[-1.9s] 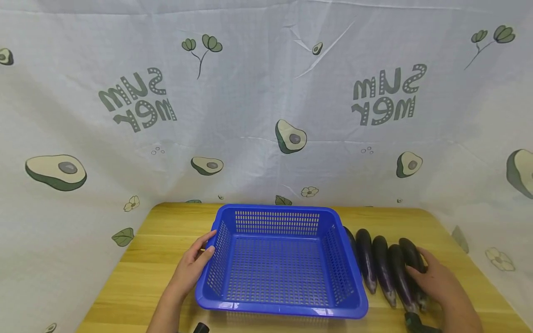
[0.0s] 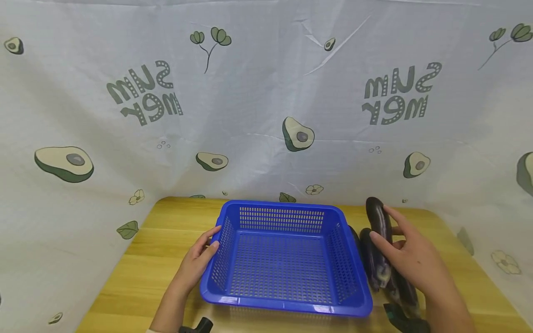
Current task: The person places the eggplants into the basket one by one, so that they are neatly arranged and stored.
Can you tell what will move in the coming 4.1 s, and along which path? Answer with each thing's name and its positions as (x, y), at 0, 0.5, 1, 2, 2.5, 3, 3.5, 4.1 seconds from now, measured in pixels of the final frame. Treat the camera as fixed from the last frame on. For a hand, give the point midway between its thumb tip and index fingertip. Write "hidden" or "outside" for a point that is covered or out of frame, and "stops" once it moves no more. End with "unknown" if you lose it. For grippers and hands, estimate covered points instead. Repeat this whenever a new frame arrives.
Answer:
purple eggplant: (381, 237) (335, 221) (292, 224) (244, 242) (236, 257) stops
right hand: (389, 220) (338, 206) (292, 209) (246, 230) (244, 243) (245, 245) (249, 241) (283, 219)

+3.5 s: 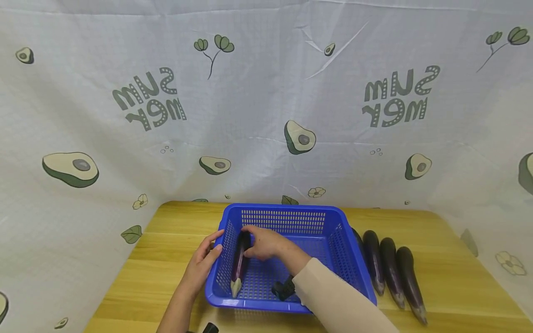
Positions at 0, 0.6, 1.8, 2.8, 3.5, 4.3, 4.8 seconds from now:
purple eggplant: (410, 281) (410, 281) (410, 281) (409, 283) (409, 282) (406, 262) (386, 237)
right hand: (252, 244) (286, 221) (432, 249) (420, 262) (425, 262) (428, 237) (405, 210)

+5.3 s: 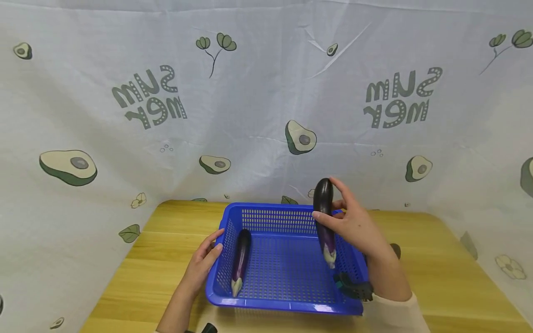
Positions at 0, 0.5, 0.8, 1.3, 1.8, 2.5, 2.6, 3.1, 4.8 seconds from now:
purple eggplant: (325, 222) (279, 229) (263, 239) (263, 251) (257, 257) (255, 257) (256, 258) stops
right hand: (332, 196) (280, 207) (263, 222) (263, 236) (263, 239) (262, 237) (263, 236) (265, 237) (423, 240)

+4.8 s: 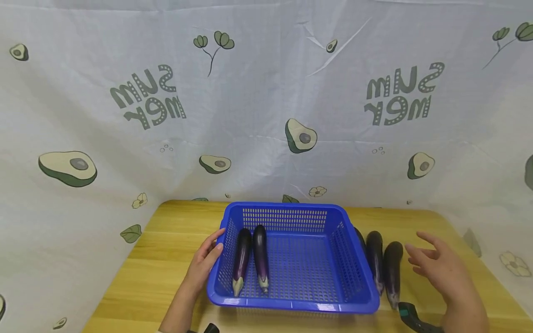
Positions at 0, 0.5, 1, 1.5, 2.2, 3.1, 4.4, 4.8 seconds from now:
purple eggplant: (392, 272) (392, 272) (391, 273) (395, 270) (394, 244) (315, 215) (275, 253) (272, 259)
right hand: (425, 238) (411, 251) (407, 251) (414, 248) (418, 220) (325, 190) (280, 232) (280, 240)

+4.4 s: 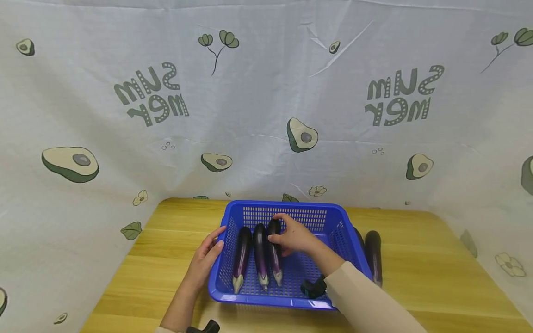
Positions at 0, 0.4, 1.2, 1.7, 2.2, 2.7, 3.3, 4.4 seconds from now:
right hand: (280, 230) (280, 238) (283, 234) (302, 214) (342, 207) (392, 216) (408, 240) (389, 242)

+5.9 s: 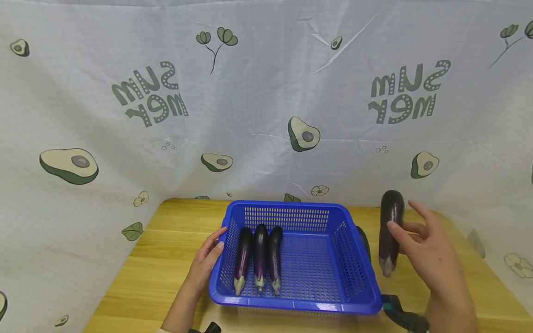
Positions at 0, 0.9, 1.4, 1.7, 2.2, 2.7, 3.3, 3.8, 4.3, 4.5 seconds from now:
purple eggplant: (390, 232) (322, 215) (301, 229) (296, 238) (287, 251) (284, 254) (287, 260) stops
right hand: (412, 211) (334, 194) (309, 208) (301, 218) (293, 231) (293, 235) (295, 242) (296, 238) (319, 211) (344, 205)

